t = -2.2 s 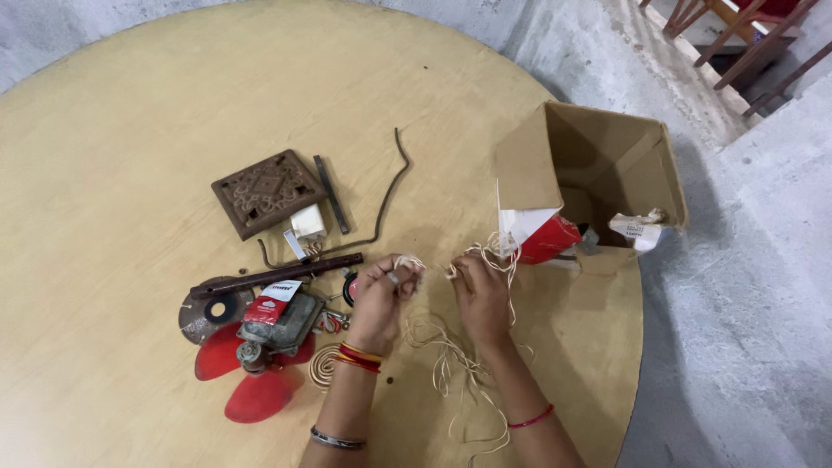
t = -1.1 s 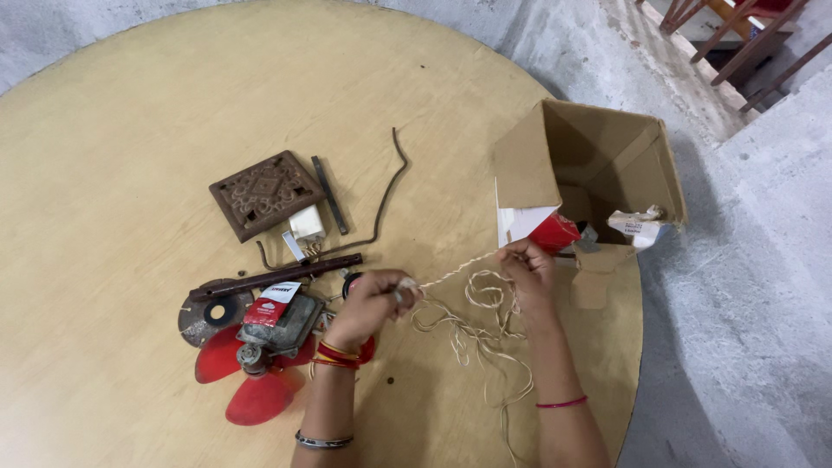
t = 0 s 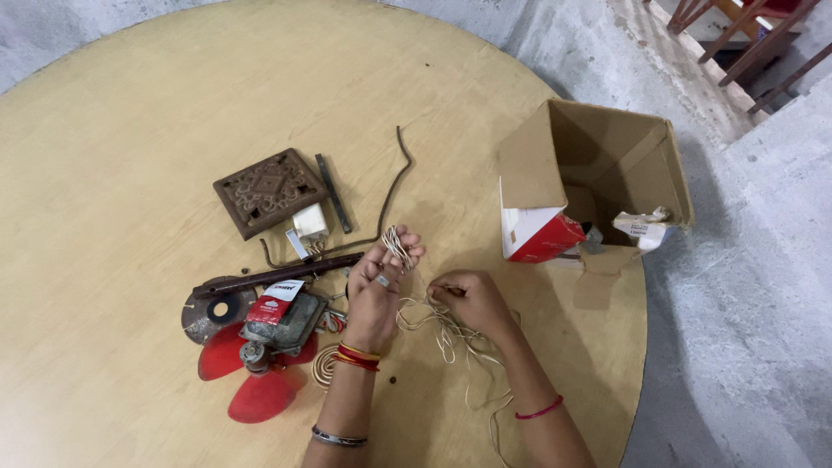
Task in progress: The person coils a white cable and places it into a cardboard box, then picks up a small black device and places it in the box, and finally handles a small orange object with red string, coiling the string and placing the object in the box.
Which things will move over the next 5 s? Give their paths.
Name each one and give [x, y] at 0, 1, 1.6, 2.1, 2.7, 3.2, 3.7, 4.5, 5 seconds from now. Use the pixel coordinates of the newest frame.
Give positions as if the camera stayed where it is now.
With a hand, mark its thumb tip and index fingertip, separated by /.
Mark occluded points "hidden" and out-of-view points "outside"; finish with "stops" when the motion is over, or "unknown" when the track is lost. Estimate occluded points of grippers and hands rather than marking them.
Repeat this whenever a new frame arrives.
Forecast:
white cable: [435, 312] [453, 331] [457, 325] [450, 323] [447, 319] [449, 323] [452, 325] [444, 325] [443, 321]
left hand: [398, 257]/[403, 230] [446, 294]/[443, 277] [444, 293]/[451, 293] [418, 274]/[430, 276] [359, 246]/[373, 253] [402, 258]/[414, 269] [429, 268]/[440, 279] [432, 268]/[442, 280] [422, 275]/[433, 292]
right hand: [432, 292]/[433, 287] [466, 266]/[469, 261] [468, 265]/[483, 231] [480, 267]/[473, 265] [501, 261]/[496, 262] [489, 280]/[489, 271] [469, 299]/[472, 289] [452, 272]/[462, 248] [476, 273]/[479, 266]

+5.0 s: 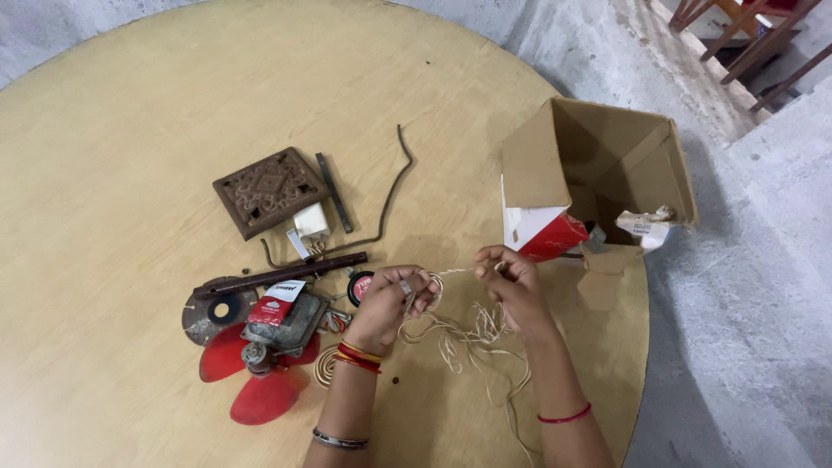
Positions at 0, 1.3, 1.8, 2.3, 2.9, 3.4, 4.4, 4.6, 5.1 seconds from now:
white cable: [445, 320] [434, 291] [452, 308] [407, 261] [429, 287] [453, 309] [448, 303] [428, 279] [414, 254]
left hand: [423, 275]/[435, 291] [426, 275]/[423, 247] [448, 298]/[462, 313] [387, 250]/[409, 237] [417, 267]/[424, 260] [442, 309]/[465, 312] [433, 306]/[445, 310] [416, 281]/[433, 279] [421, 264]/[425, 246]
right hand: [478, 272]/[480, 265] [450, 294]/[453, 295] [462, 275]/[466, 272] [452, 286]/[439, 274] [458, 301]/[447, 291] [470, 274]/[464, 269] [488, 257]/[479, 250] [472, 277]/[460, 266] [437, 300]/[431, 300]

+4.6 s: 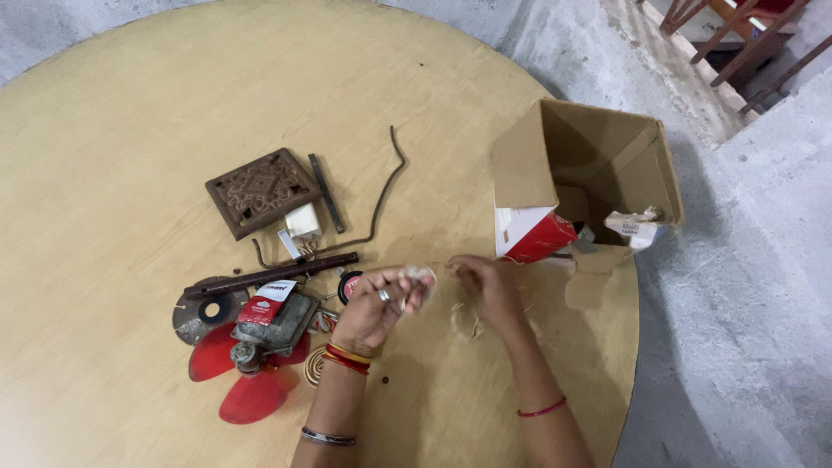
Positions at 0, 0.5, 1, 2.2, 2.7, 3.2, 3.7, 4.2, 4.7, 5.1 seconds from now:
white cable: [420, 278] [405, 254] [426, 270] [375, 250] [411, 253] [442, 287] [428, 261] [405, 249] [417, 263] [437, 290]
left hand: [407, 281]/[424, 278] [412, 264]/[416, 246] [432, 292]/[429, 279] [371, 258]/[370, 250] [419, 270]/[414, 257] [438, 302]/[445, 302] [429, 272]/[438, 245] [412, 286]/[417, 251] [419, 286]/[415, 272] [418, 308]/[420, 304]
right hand: [465, 276]/[452, 265] [429, 300]/[424, 299] [457, 281]/[449, 263] [500, 278]/[498, 252] [437, 292]/[441, 246] [454, 273]/[456, 265] [446, 301]/[445, 296] [452, 305]/[448, 300] [462, 287]/[458, 289] [488, 252]/[487, 249]

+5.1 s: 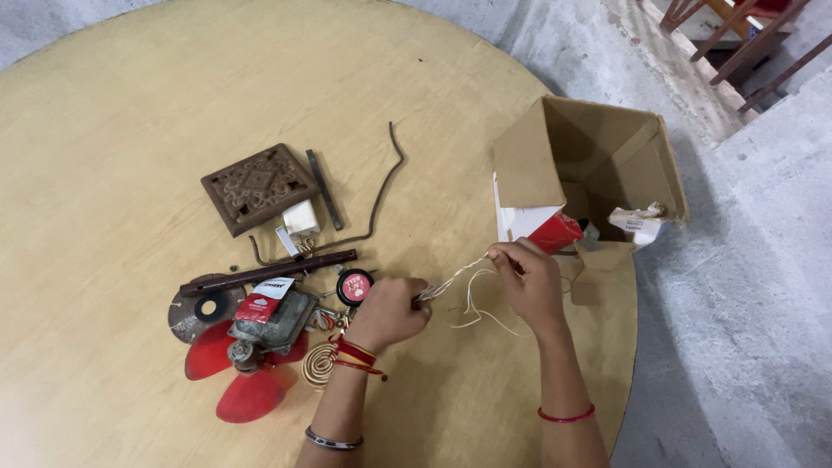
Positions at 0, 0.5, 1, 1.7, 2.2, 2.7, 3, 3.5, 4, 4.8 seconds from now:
white cable: [439, 289] [424, 282] [415, 255] [441, 300] [415, 274] [386, 267] [371, 262] [268, 259] [328, 248] [428, 274]
left hand: [421, 306]/[422, 302] [421, 300]/[440, 279] [421, 285]/[423, 235] [435, 316]/[434, 316] [404, 273]/[417, 280] [363, 243]/[383, 254] [345, 237]/[360, 243] [231, 262]/[246, 250] [289, 242]/[311, 242] [420, 258]/[431, 272]
right hand: [492, 251]/[491, 249] [467, 265]/[466, 258] [435, 305]/[429, 291] [463, 272]/[463, 265] [474, 265]/[473, 236] [496, 267]/[489, 288] [521, 243]/[516, 257] [582, 268]/[579, 280] [598, 263]/[588, 266] [486, 265]/[487, 247]

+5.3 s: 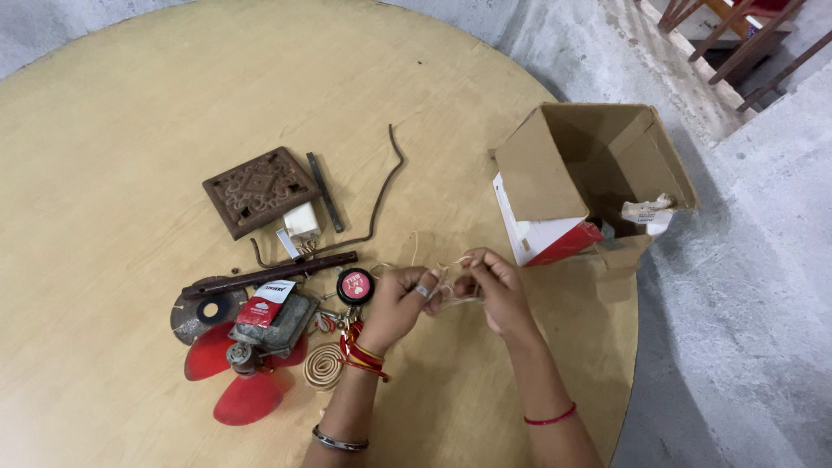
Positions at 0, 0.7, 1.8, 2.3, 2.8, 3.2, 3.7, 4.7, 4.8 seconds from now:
white cable: [442, 283] [392, 243] [418, 252] [408, 256] [364, 240] [345, 240] [291, 240] [402, 250] [397, 249]
left hand: [436, 272]/[441, 295] [391, 249]/[402, 233] [431, 277]/[428, 253] [422, 276]/[418, 260] [377, 260]/[372, 245] [359, 256]/[351, 238] [308, 255]/[295, 241] [420, 274]/[409, 250] [416, 282]/[405, 250]
right hand: [472, 263]/[466, 264] [421, 285]/[425, 281] [466, 268]/[460, 275] [480, 260]/[484, 259] [496, 253]/[495, 246] [502, 256]/[497, 247] [507, 261]/[504, 256] [430, 281]/[428, 264] [418, 290]/[417, 271]

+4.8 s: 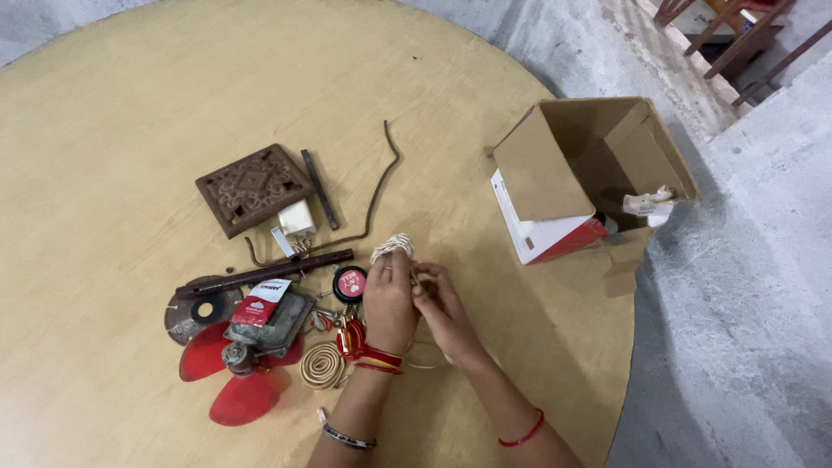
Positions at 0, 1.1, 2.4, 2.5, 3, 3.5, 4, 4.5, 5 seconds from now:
white cable: [394, 248] [430, 272] [429, 272] [434, 281] [439, 294] [403, 251] [414, 253] [432, 284] [434, 286]
left hand: [413, 280]/[402, 249] [432, 284]/[440, 270] [433, 285]/[429, 270] [435, 299]/[435, 285] [430, 309]/[448, 300] [398, 257]/[411, 237] [418, 280]/[417, 259] [430, 302]/[431, 296] [434, 299]/[443, 285]
right hand: [415, 289]/[414, 270] [438, 280]/[438, 268] [443, 286]/[443, 281] [446, 283]/[450, 279] [454, 276]/[453, 275] [430, 289]/[425, 282] [448, 299]/[444, 301] [460, 276]/[457, 277] [458, 273]/[448, 264]

